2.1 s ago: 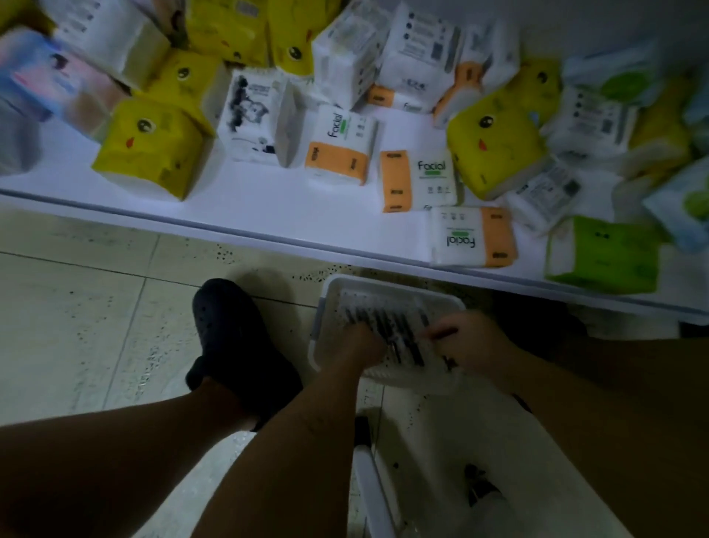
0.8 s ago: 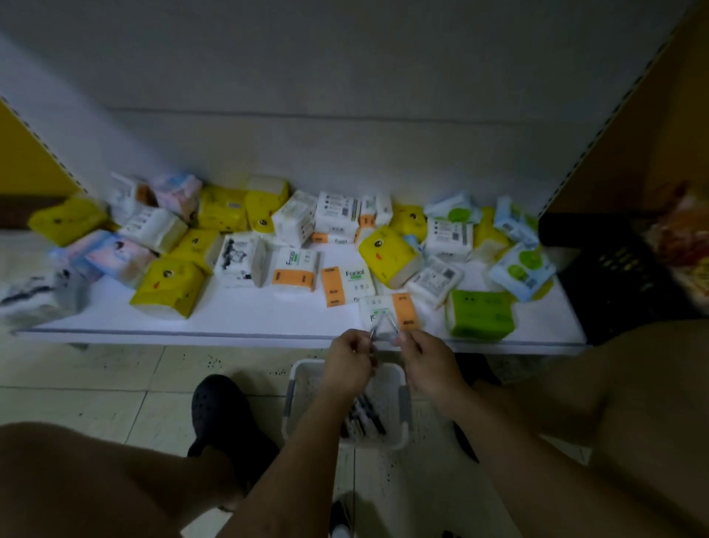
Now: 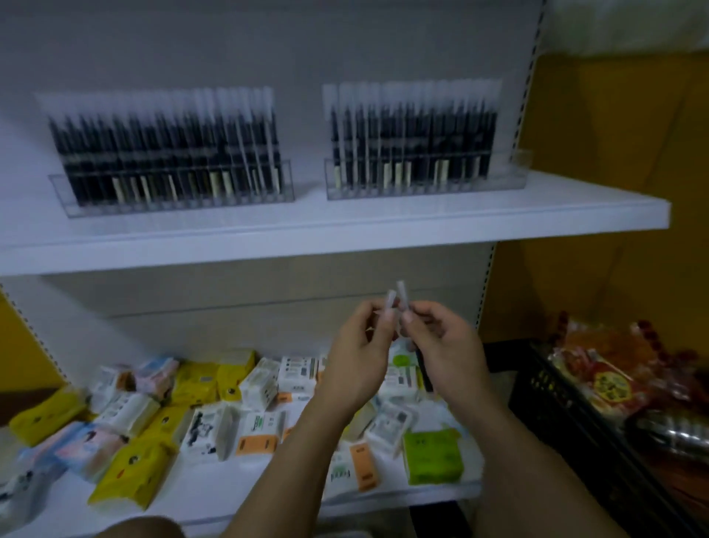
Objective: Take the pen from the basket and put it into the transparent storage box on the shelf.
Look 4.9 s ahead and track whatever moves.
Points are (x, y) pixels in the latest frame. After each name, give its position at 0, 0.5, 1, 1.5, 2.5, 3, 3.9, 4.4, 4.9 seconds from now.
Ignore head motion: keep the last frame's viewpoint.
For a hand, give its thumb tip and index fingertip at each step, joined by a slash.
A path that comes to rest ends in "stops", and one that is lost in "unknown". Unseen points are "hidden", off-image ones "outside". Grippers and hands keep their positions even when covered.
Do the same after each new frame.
black pen with clear cap: (414, 338) (495, 214) (526, 127) (519, 102) (502, 127) (502, 127) hidden hidden hidden
black pen with clear cap: (384, 316) (442, 216) (497, 96) (502, 91) (502, 120) (493, 129) hidden hidden hidden
left hand: (389, 307)/(402, 313) (469, 162)/(470, 160) (506, 45)/(514, 7) (520, 40)/(523, 10) (526, 73)/(522, 64) (508, 83)/(497, 75) (423, 212)/(413, 166) (333, 417)/(319, 375) (324, 511)/(310, 484)
right hand: (404, 311)/(397, 310) (486, 175)/(502, 132) (528, 89)/(545, 37) (525, 75)/(549, 32) (499, 122)/(513, 66) (500, 126)/(517, 62) (442, 210)/(451, 153) (337, 435)/(337, 380) outside

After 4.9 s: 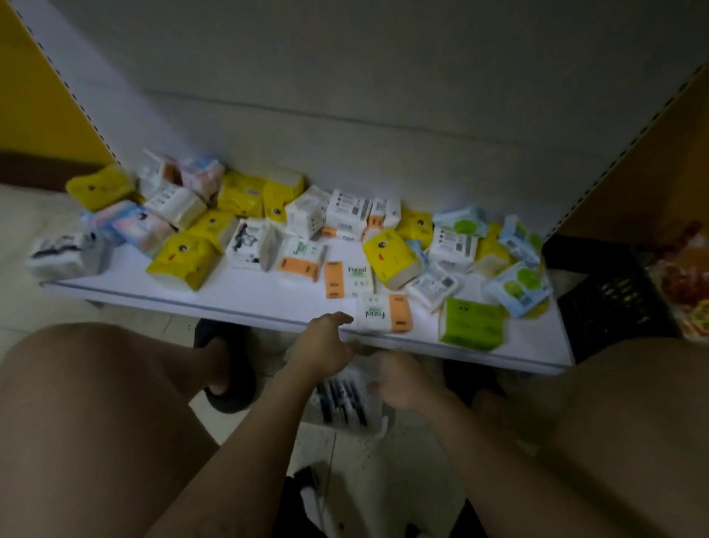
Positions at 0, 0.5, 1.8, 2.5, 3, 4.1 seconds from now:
black pen with clear cap: hidden hidden (356, 396) (359, 384) (356, 387) (387, 363)
black pen with clear cap: hidden hidden hidden hidden (316, 393) (345, 360)
left hand: (362, 342)/(349, 316) (338, 368)/(331, 351) (324, 398)/(317, 387) (336, 402)/(331, 410) (338, 413)/(323, 399) (344, 365)/(352, 375)
right hand: (368, 387)/(366, 369) (348, 420)/(351, 423) (333, 417)/(347, 410) (364, 390)/(358, 391) (353, 390)/(353, 400) (377, 361)/(373, 368)

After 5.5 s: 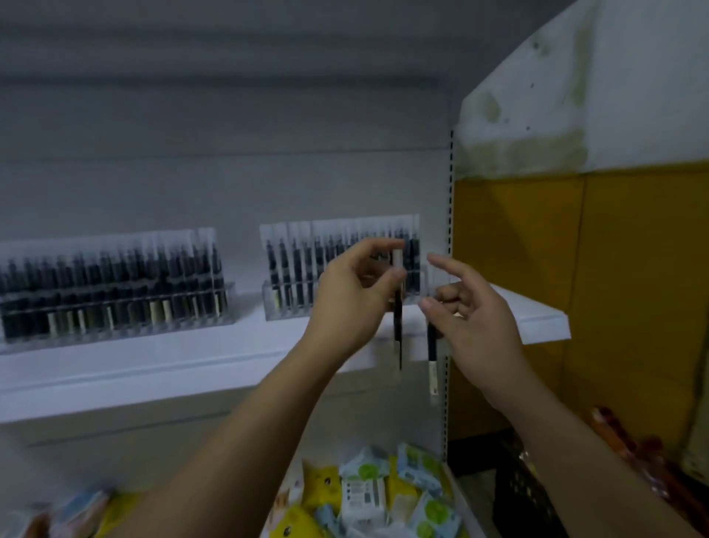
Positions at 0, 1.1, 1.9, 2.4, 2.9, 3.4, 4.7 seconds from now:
black pen with clear cap: (432, 333) (442, 225) (428, 245) stops
black pen with clear cap: (398, 311) (425, 222) (423, 237) (421, 245) hidden hidden hidden
left hand: (401, 266)/(406, 241) (435, 188)/(434, 178) (432, 209)/(430, 203) (425, 214)/(423, 208) (429, 236)/(426, 198) (317, 380)/(314, 337) outside
right hand: (420, 295)/(429, 252) (444, 202)/(455, 179) (426, 241)/(424, 202) (425, 249)/(427, 202) (429, 264)/(443, 217) (328, 388)/(328, 336) outside

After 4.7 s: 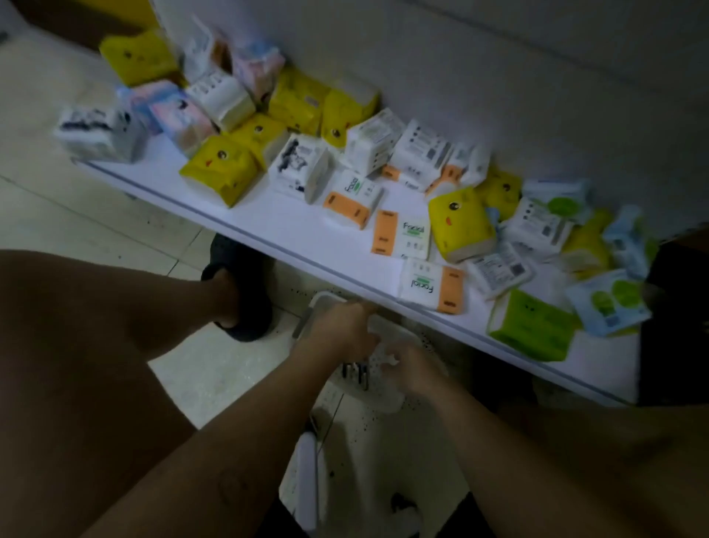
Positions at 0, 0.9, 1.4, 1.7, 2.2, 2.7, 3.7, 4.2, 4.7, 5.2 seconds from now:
black pen with clear cap: hidden hidden (378, 350) (393, 353) (400, 351) (395, 360) outside hidden hidden hidden
black pen with clear cap: hidden hidden hidden hidden hidden (347, 354) (513, 246) hidden hidden hidden
left hand: (378, 332)/(376, 307) (335, 352)/(327, 341) (341, 362)/(339, 360) (346, 365)/(342, 353) (362, 348)/(348, 350) (355, 361)/(357, 362) (675, 217)/(700, 212) unknown
right hand: (383, 371)/(381, 362) (356, 375)/(361, 357) (375, 360)/(373, 369) (399, 362)/(387, 355) (406, 364)/(391, 354) (392, 364)/(389, 363) outside/(707, 202) unknown

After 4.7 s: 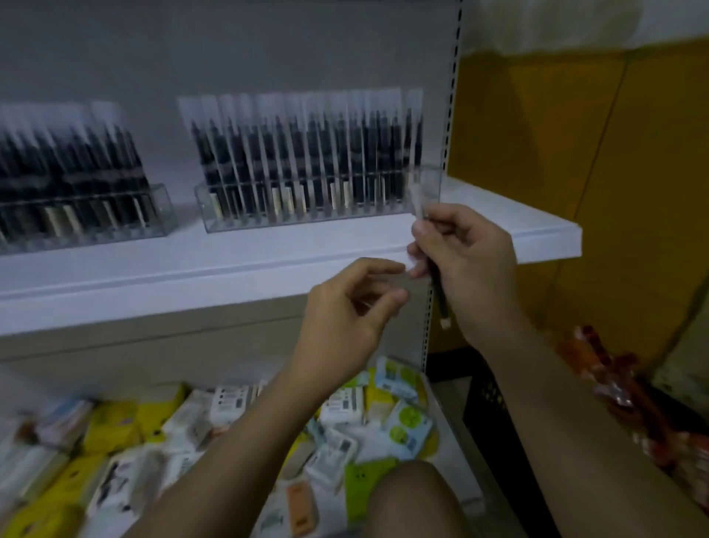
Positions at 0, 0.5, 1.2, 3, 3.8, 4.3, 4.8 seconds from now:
black pen with clear cap: (431, 261) (458, 105) (416, 137) hidden hidden hidden hidden
left hand: (406, 292)/(405, 271) (407, 153)/(407, 119) (386, 149)/(383, 82) outside outside outside outside
right hand: (417, 221)/(415, 213) (470, 68)/(469, 55) (413, 126)/(409, 73) outside outside outside outside

